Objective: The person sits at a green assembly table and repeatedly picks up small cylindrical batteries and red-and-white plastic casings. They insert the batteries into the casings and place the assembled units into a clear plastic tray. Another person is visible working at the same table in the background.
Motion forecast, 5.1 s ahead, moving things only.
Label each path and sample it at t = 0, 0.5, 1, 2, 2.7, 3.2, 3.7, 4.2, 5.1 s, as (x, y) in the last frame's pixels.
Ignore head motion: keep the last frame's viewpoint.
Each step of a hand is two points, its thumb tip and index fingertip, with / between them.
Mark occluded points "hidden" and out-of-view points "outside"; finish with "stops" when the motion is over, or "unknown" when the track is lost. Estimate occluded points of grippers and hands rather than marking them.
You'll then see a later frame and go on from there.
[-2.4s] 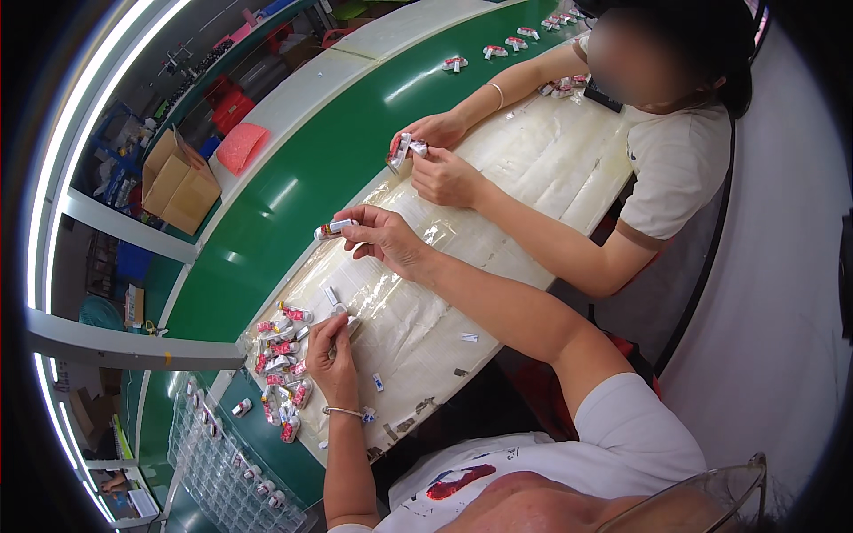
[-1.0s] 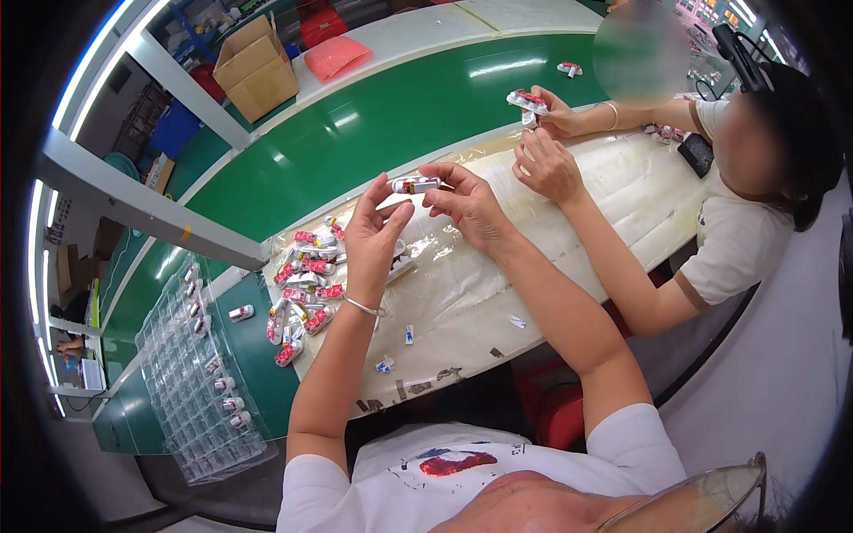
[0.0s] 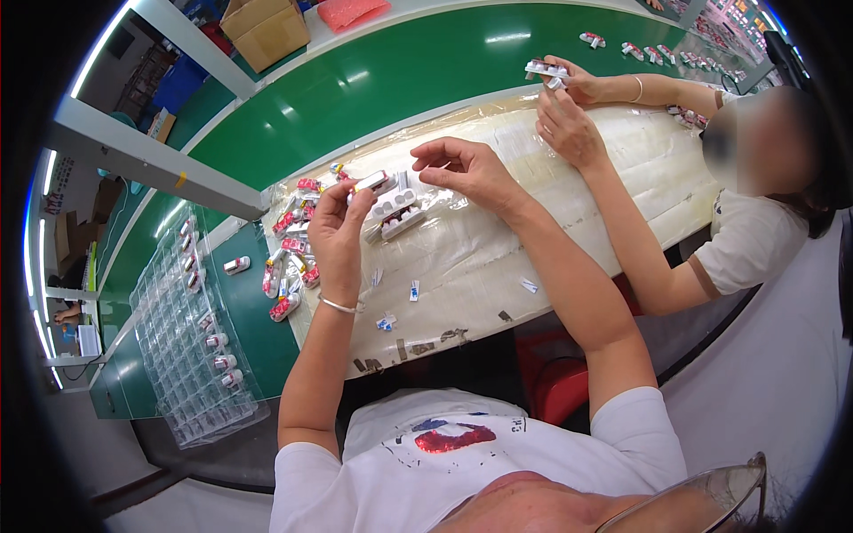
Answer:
white and red toy ship: (369, 183) (398, 268) stops
white and red toy ship: (393, 204) (393, 204) (403, 179) (395, 211) (396, 204) (397, 195) (427, 218) (410, 203) (400, 187)
left hand: (365, 194)/(359, 182) (398, 281)/(395, 259) (411, 195)/(399, 163) (387, 191)/(395, 190) (388, 198)/(392, 196) (383, 187)/(391, 175) (408, 206)/(411, 180) (399, 198)/(395, 172) (398, 200)/(392, 174)
right hand: (420, 177)/(414, 156) (416, 193)/(401, 185) (421, 168)/(414, 155) (407, 198)/(407, 190) (411, 194)/(412, 194) (402, 180)/(389, 172) (421, 170)/(418, 182) (424, 171)/(406, 166) (418, 191)/(409, 161)

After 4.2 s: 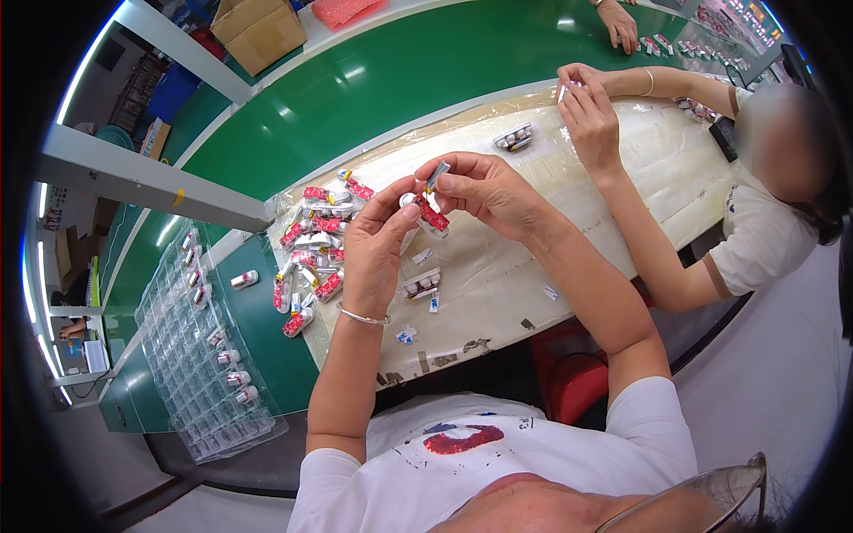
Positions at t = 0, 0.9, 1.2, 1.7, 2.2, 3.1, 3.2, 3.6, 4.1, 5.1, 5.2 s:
white and red toy ship: (428, 215) (416, 200) (418, 204) (419, 204) (413, 202) (411, 200) (410, 203) (412, 204) stops
left hand: (414, 208)/(407, 179) (413, 210)/(405, 182) (416, 211)/(405, 184) (419, 215)/(405, 189) (418, 214)/(406, 191) (412, 214)/(398, 189) (413, 216)/(399, 191) stops
right hand: (440, 179)/(420, 173) (435, 202)/(424, 170) (438, 199)/(424, 166) (445, 180)/(434, 155) (435, 196)/(430, 166) (434, 183)/(434, 161) (433, 191)/(432, 169) (432, 205)/(425, 174) (431, 205)/(424, 172) (431, 216)/(420, 195) (432, 216)/(420, 193)

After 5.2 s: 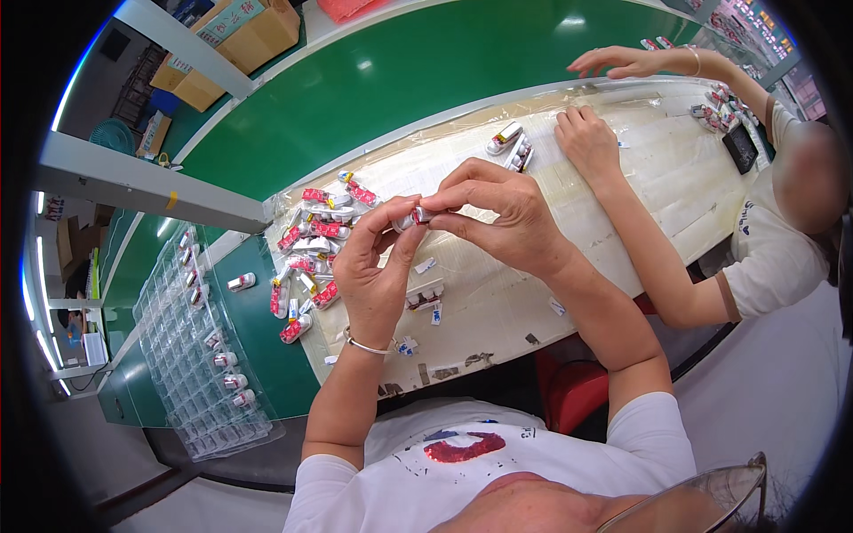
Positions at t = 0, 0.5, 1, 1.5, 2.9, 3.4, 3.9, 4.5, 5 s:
white and red toy ship: (412, 217) (421, 213) (417, 213) (420, 210) (417, 207) (413, 212) (410, 210) (415, 193) (285, 255)
left hand: (420, 231)/(406, 204) (398, 232)/(387, 202) (389, 232)/(383, 202) (387, 223)/(388, 197) (423, 236)/(389, 188) (426, 231)/(401, 201) (423, 227)/(404, 196) (413, 212)/(400, 184) (283, 268)/(274, 248)
right hand: (437, 226)/(425, 202) (430, 226)/(424, 187) (428, 231)/(423, 199) (428, 227)/(427, 200) (437, 226)/(421, 180) (439, 214)/(428, 193) (434, 216)/(421, 194) (423, 199)/(414, 175) (496, 145)/(518, 109)

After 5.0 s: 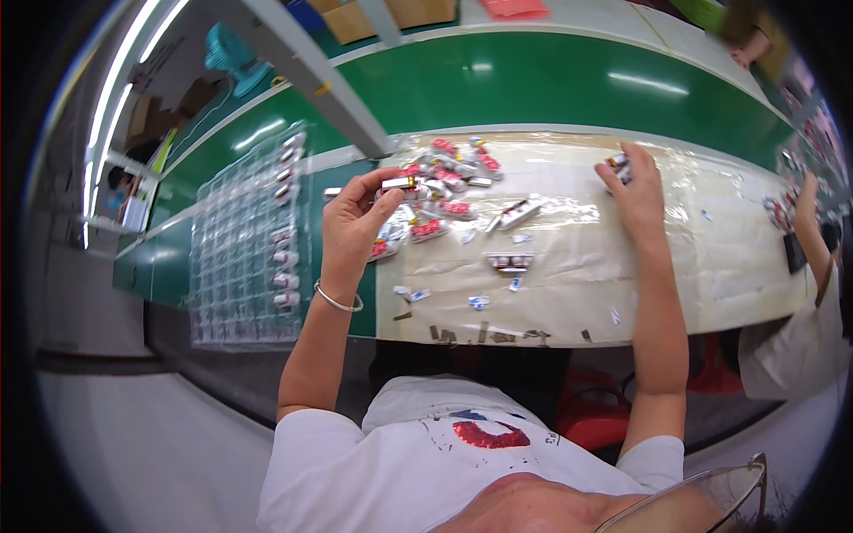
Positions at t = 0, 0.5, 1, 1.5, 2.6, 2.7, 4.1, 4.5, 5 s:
white and red toy ship: (399, 185) (262, 272) (284, 325) (292, 335) stops
white and red toy ship: (616, 164) (598, 163) (432, 160) (280, 215) hidden hidden (280, 221) stops
white and red toy ship: (624, 175) (624, 175) (624, 175) (624, 175) (624, 175) (624, 175) (368, 212) (262, 325) (252, 317)
white and red toy ship: (332, 195) (332, 195) (332, 195) hidden (338, 195) (335, 194) (260, 343) stops
left hand: (396, 193)/(391, 175) (260, 278)/(258, 268) (277, 333)/(274, 322) (285, 337)/(282, 331) (339, 195)/(340, 185) (333, 197)/(333, 186) (264, 341)/(263, 322) (272, 314)/(274, 294) (252, 320)/(251, 308)
right hand: (599, 168)/(624, 145) (587, 171)/(593, 143) (437, 165)/(424, 146) (278, 219)/(279, 208) (633, 193)/(633, 177) (640, 199)/(639, 182) (399, 209)/(397, 193) (286, 320)/(245, 302) (356, 275)/(324, 250)

